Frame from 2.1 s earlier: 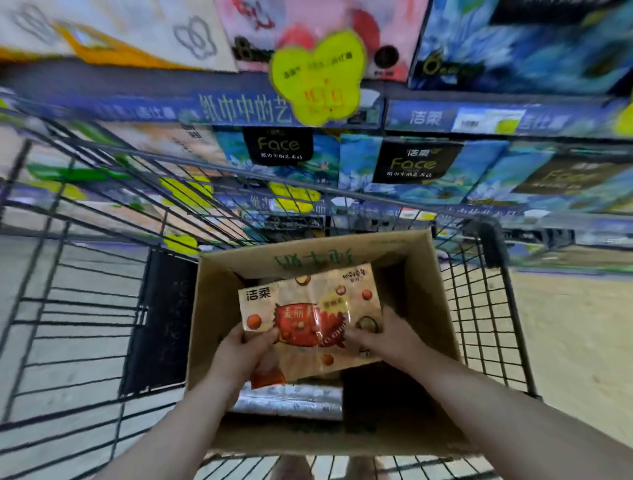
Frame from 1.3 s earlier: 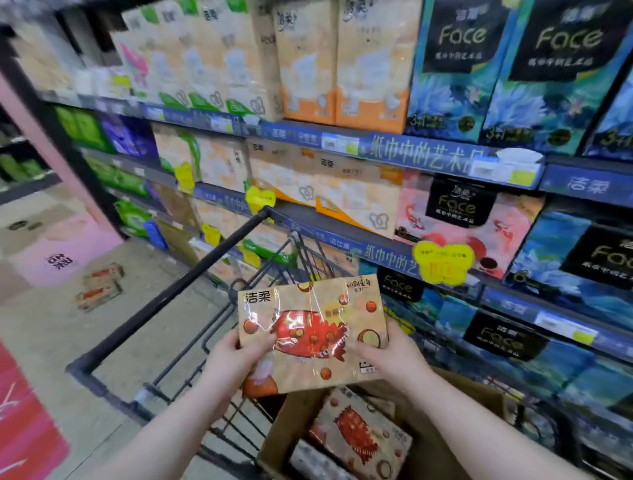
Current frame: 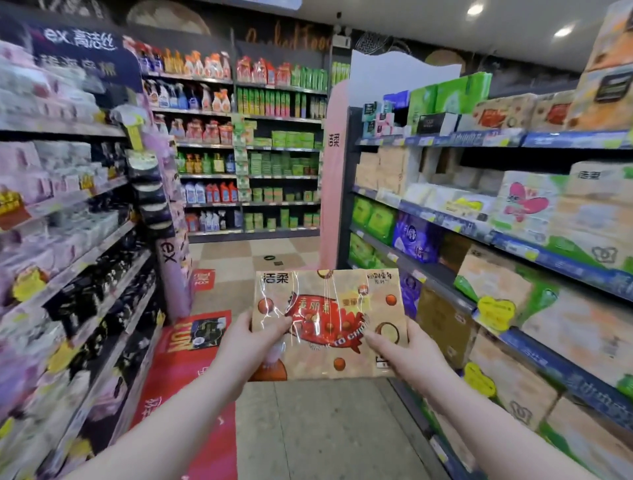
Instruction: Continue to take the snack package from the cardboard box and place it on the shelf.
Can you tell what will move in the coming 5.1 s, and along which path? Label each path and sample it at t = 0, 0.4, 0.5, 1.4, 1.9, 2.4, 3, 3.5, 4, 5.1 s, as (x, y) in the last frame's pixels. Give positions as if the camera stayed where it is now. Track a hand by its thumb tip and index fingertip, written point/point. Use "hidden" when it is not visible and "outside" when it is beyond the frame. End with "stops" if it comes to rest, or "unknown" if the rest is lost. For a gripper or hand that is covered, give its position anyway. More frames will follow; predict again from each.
tan package with red candy print: (328, 324) (332, 245) (335, 239) (398, 168) (449, 114) (485, 108) (485, 113) (511, 112) (523, 113) (529, 115)
left hand: (294, 317)/(280, 311) (308, 240)/(300, 237) (313, 235)/(306, 232) (390, 171)/(390, 171) (448, 114)/(447, 113) (491, 107)/(490, 103) (488, 123)/(494, 106) (490, 121)/(496, 117) (490, 121)/(495, 123) (487, 122)/(491, 126)
right hand: (362, 332)/(378, 315) (353, 248)/(365, 242) (355, 241)/(367, 238) (418, 176)/(432, 172) (475, 116)/(492, 108) (518, 114)/(533, 104) (504, 106)/(520, 77) (529, 106)/(543, 83) (543, 105)/(555, 85) (545, 117)/(560, 85)

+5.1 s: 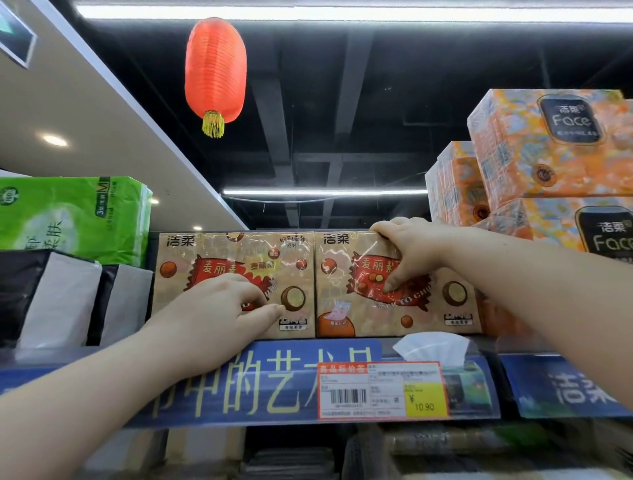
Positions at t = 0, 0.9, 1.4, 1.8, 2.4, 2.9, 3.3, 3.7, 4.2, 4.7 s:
left hand: (286, 301)/(278, 310) (280, 297)/(268, 308) (261, 274)/(248, 274) (273, 364)/(246, 333) unknown
right hand: (380, 287)/(368, 227) (300, 280)/(278, 223) (362, 271)/(349, 252) (450, 322)/(419, 286) unknown

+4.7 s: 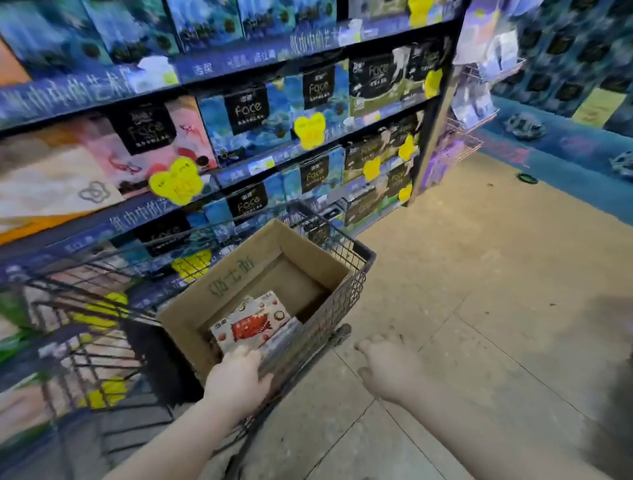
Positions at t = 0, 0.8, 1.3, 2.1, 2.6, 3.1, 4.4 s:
pale beige package with red candy print: (251, 325) (251, 325) (247, 326) (248, 321) (229, 290) (135, 305) hidden
left hand: (274, 367)/(267, 355) (221, 344)/(212, 344) (232, 343)/(213, 340) (232, 333)/(218, 338) (211, 306)/(194, 315) (107, 335)/(72, 361) unknown
right hand: (364, 364)/(357, 346) (282, 302)/(283, 296) (266, 315)/(271, 305) (268, 314)/(264, 305) (246, 279)/(242, 262) (164, 284)/(146, 264) unknown

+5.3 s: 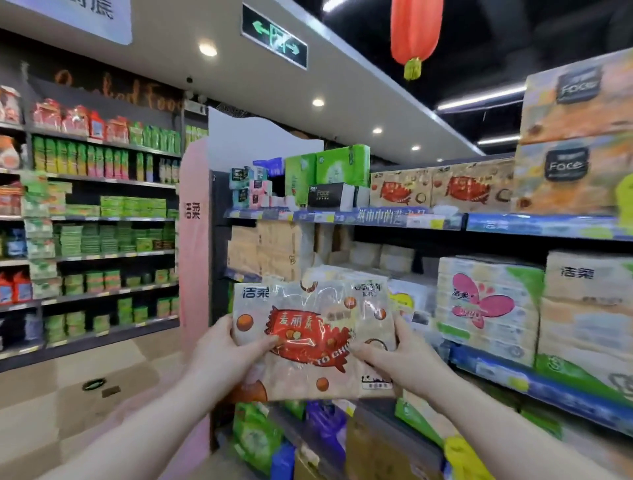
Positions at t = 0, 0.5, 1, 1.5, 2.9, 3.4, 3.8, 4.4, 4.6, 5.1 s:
pale beige package with red candy print: (314, 338) (356, 238) (386, 172) (405, 182) (392, 188) (394, 188) (389, 185) stops
left hand: (277, 338)/(258, 326) (330, 235)/(311, 221) (363, 176)/(352, 164) (372, 192)/(366, 185) (363, 201)/(358, 214) (365, 201)/(360, 214) (364, 200)/(361, 211) (373, 230)/(375, 223) (376, 249)/(380, 241) (418, 367)/(428, 348)
right hand: (346, 346)/(363, 315) (371, 243)/(385, 227) (398, 176)/(414, 159) (412, 183)/(428, 170) (400, 195)/(427, 191) (406, 196)/(431, 192) (406, 190)/(431, 176) (396, 225)/(417, 214) (399, 247)/(422, 235) (455, 397)/(513, 380)

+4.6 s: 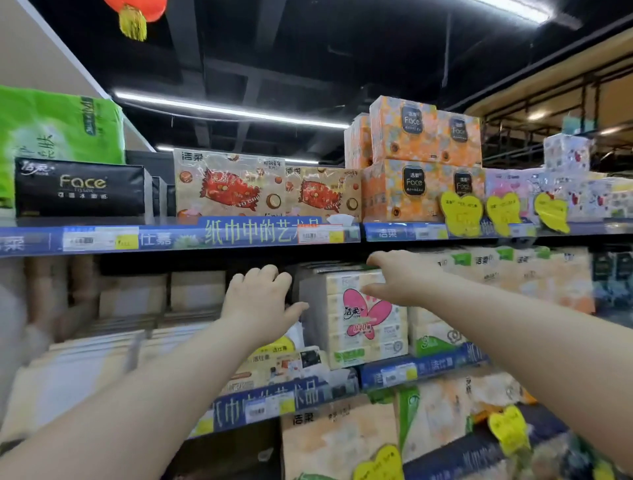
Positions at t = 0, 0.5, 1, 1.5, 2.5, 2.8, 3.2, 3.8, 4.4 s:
left hand: (308, 295)/(288, 280) (596, 449)/(533, 410) outside outside outside outside outside outside outside
right hand: (359, 283)/(367, 261) outside outside outside outside outside outside outside outside

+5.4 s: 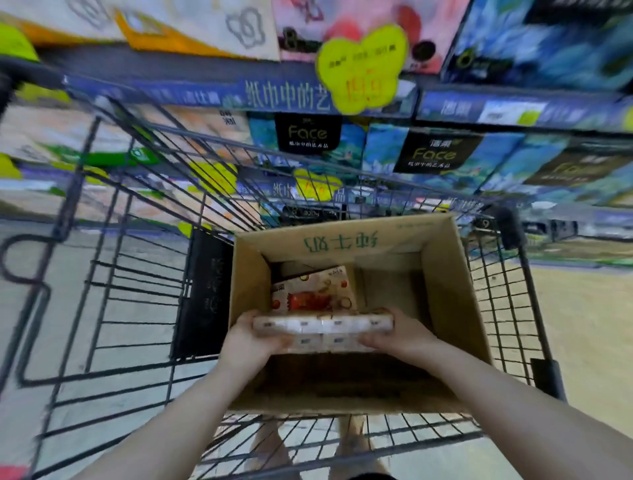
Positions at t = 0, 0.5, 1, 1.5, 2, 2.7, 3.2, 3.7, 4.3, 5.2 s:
tan candy-print package with white edge: (323, 331) (196, 254) hidden hidden hidden hidden hidden hidden hidden hidden
left hand: (290, 339)/(262, 315) (128, 272)/(90, 270) unknown
right hand: (354, 339)/(367, 315) (254, 234)/(275, 219) unknown

